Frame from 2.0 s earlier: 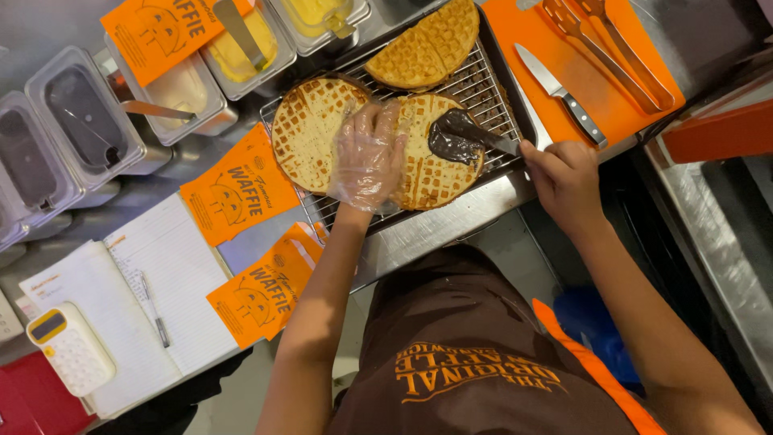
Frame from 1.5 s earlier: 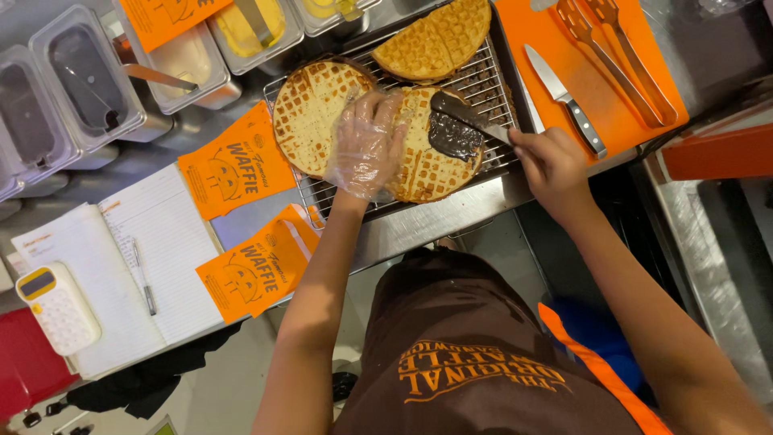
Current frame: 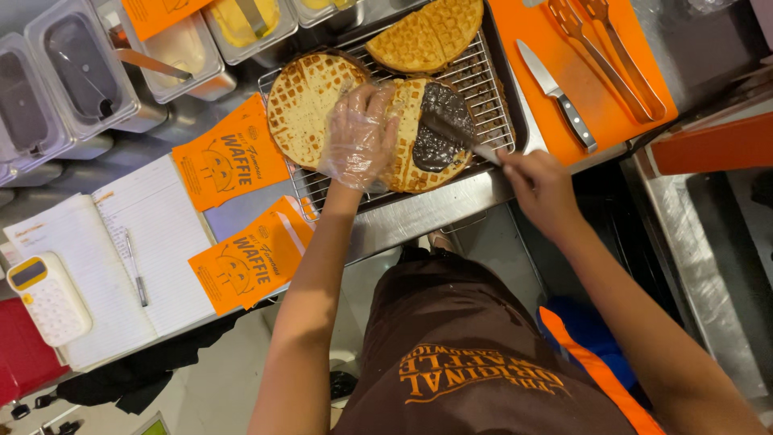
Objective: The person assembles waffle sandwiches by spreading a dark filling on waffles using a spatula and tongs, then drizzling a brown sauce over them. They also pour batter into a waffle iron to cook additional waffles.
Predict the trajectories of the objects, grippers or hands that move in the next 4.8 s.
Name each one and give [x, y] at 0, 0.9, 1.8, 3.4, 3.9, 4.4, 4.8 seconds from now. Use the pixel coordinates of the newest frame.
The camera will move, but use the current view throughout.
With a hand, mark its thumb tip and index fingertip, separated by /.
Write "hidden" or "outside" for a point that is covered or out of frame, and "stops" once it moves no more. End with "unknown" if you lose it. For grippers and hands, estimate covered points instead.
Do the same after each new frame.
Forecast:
metal spreading spatula: [469, 141] [456, 205] [477, 157] [510, 43] outside outside outside
waffle with dark chocolate filling: [419, 137] [420, 135] [419, 137] [423, 129] [434, 129] [449, 124] [451, 120]
metal tongs: [608, 57] [608, 57] [608, 57] [608, 57] [608, 39] [609, 26] [617, 49]
left hand: [396, 120]/[389, 88] [394, 120]/[388, 86] [394, 122]/[390, 90] [385, 122]/[349, 107] [404, 124]/[374, 109] [487, 174]/[460, 111] [468, 155]/[429, 103]
right hand: [506, 173]/[501, 161] [505, 237]/[495, 215] [510, 200]/[507, 185] [552, 88]/[552, 72] outside [611, 81]/[635, 50] [617, 100]/[630, 80]

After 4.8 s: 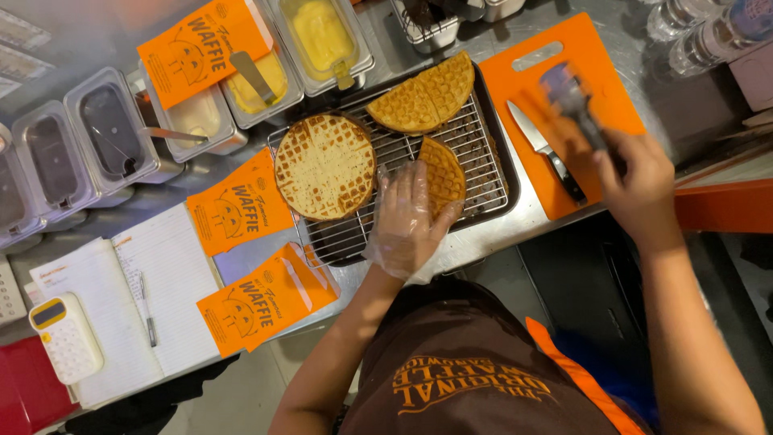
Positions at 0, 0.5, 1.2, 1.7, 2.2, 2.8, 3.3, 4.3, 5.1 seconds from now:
waffle with dark chocolate filling: [441, 179] [474, 158] [461, 145] stops
pale round waffle: [325, 167] [325, 167] [334, 190] [365, 228] [472, 134] [329, 211] [337, 208] [345, 211] [334, 213]
metal tongs: [586, 121] [527, 218] [463, 206] [425, 213] [498, 140] [417, 180] [459, 239] [415, 201] [469, 204]
left hand: [459, 209]/[421, 162] [453, 187]/[464, 156] [331, 164]/[308, 135] [342, 208]/[346, 191] [325, 229]/[300, 205] [344, 170]/[330, 141] [354, 163]/[321, 146] [366, 188]/[351, 149] [363, 181]/[349, 144]
right hand: [594, 159]/[604, 142] [557, 248]/[559, 220] [491, 230]/[494, 204] [459, 222]/[446, 188] [534, 178]/[540, 165] [450, 199]/[451, 183] [469, 248]/[464, 231] [450, 225]/[447, 206] [503, 223]/[498, 208]

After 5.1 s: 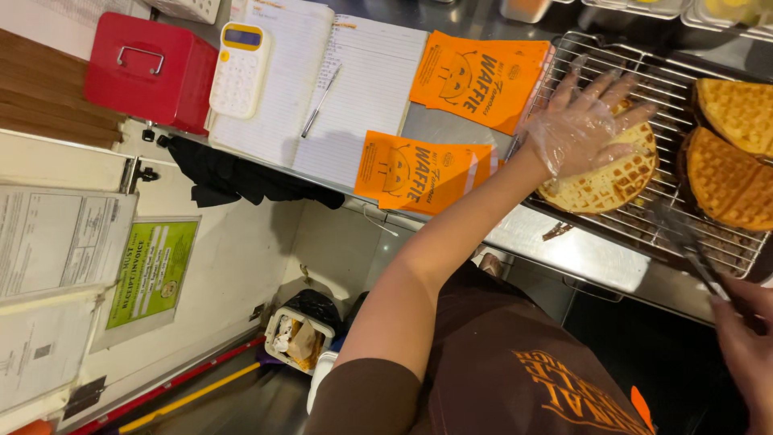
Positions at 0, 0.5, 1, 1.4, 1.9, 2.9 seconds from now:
pale round waffle: [600, 157] [600, 157] [600, 157] [599, 170] [645, 180] outside
metal tongs: [698, 257] [654, 259] [686, 267] [661, 301] [763, 132] outside
left hand: [631, 151]/[649, 105] [634, 155]/[653, 106] [638, 162]/[656, 113] [623, 139]/[617, 102] [604, 146]/[591, 106] [727, 270]/[751, 333]
right hand: [704, 300]/[715, 284] [673, 299]/[680, 274] [698, 303]/[707, 280] [660, 333]/[678, 311] [723, 191]/[763, 166] [737, 353]/[730, 351]

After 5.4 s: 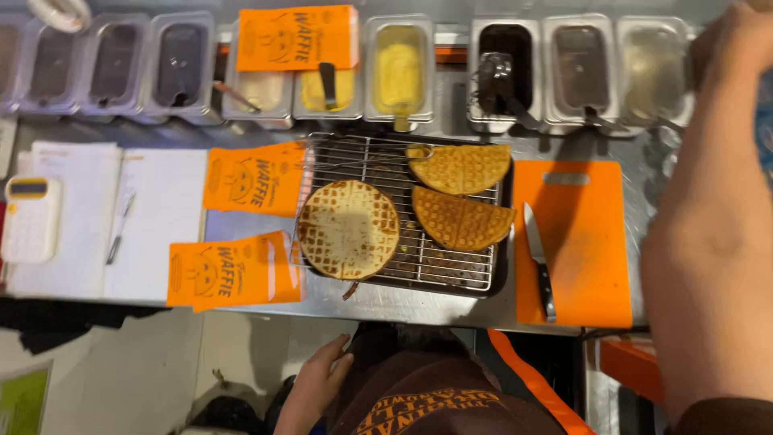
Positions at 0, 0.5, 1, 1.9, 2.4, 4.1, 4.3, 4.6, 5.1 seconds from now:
squeeze bottle of brown sauce: hidden hidden [597, 280] [402, 321] [367, 321] [375, 299] [422, 319] [513, 377] [467, 364]
small foil bottle cap: hidden hidden hidden outside outside [592, 301] stops
left hand: [351, 357]/[347, 335] [340, 353]/[344, 340] [433, 318]/[448, 310] [364, 291]/[404, 275] [316, 293]/[365, 277] [347, 283]/[378, 258] [414, 292]/[439, 276] [529, 363]/[543, 357] [457, 309]/[481, 290]

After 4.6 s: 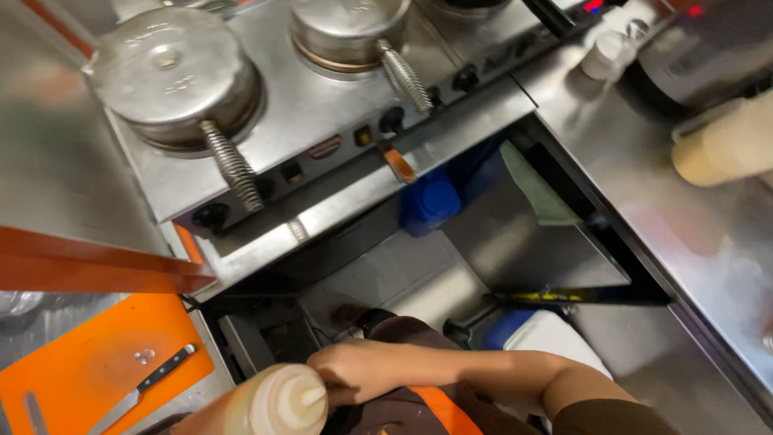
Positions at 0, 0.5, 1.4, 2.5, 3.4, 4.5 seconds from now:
squeeze bottle of brown sauce: [260, 408] outside outside outside outside outside
left hand: [220, 425]/[238, 383] outside outside outside outside outside
right hand: [321, 399]/[311, 383] outside/[218, 425] outside outside outside outside

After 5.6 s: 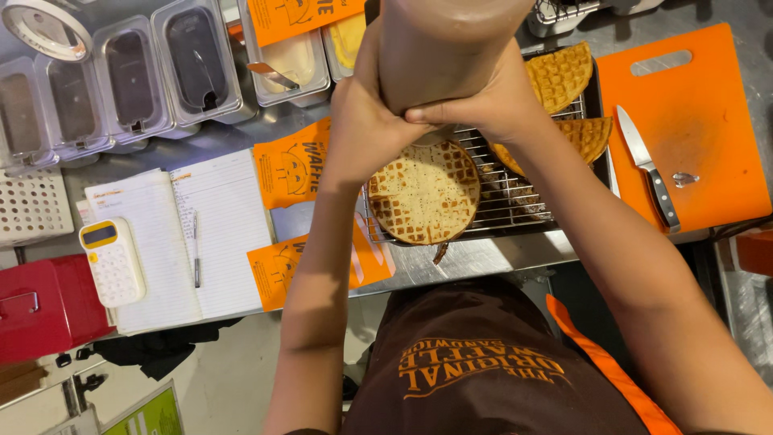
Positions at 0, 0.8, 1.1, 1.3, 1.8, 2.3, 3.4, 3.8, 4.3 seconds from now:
squeeze bottle of brown sauce: [444, 54] [445, 51] [462, 48] [458, 46] [467, 49] [480, 45] [474, 53] [534, 53] [519, 58]
left hand: [452, 113]/[399, 10] [455, 120]/[401, 8] [460, 118]/[409, 6] [458, 121]/[404, 6] [463, 125]/[416, 8] [469, 118]/[434, 10] [462, 124]/[432, 33] [501, 123]/[474, 13] [491, 126]/[474, 70]
right hand: [416, 120]/[431, 18] [420, 121]/[440, 12] [427, 125]/[445, 21] [425, 125]/[448, 12] [432, 128]/[448, 18] [441, 125]/[462, 14] [435, 132]/[455, 26] [474, 130]/[499, 35] [462, 131]/[489, 37]

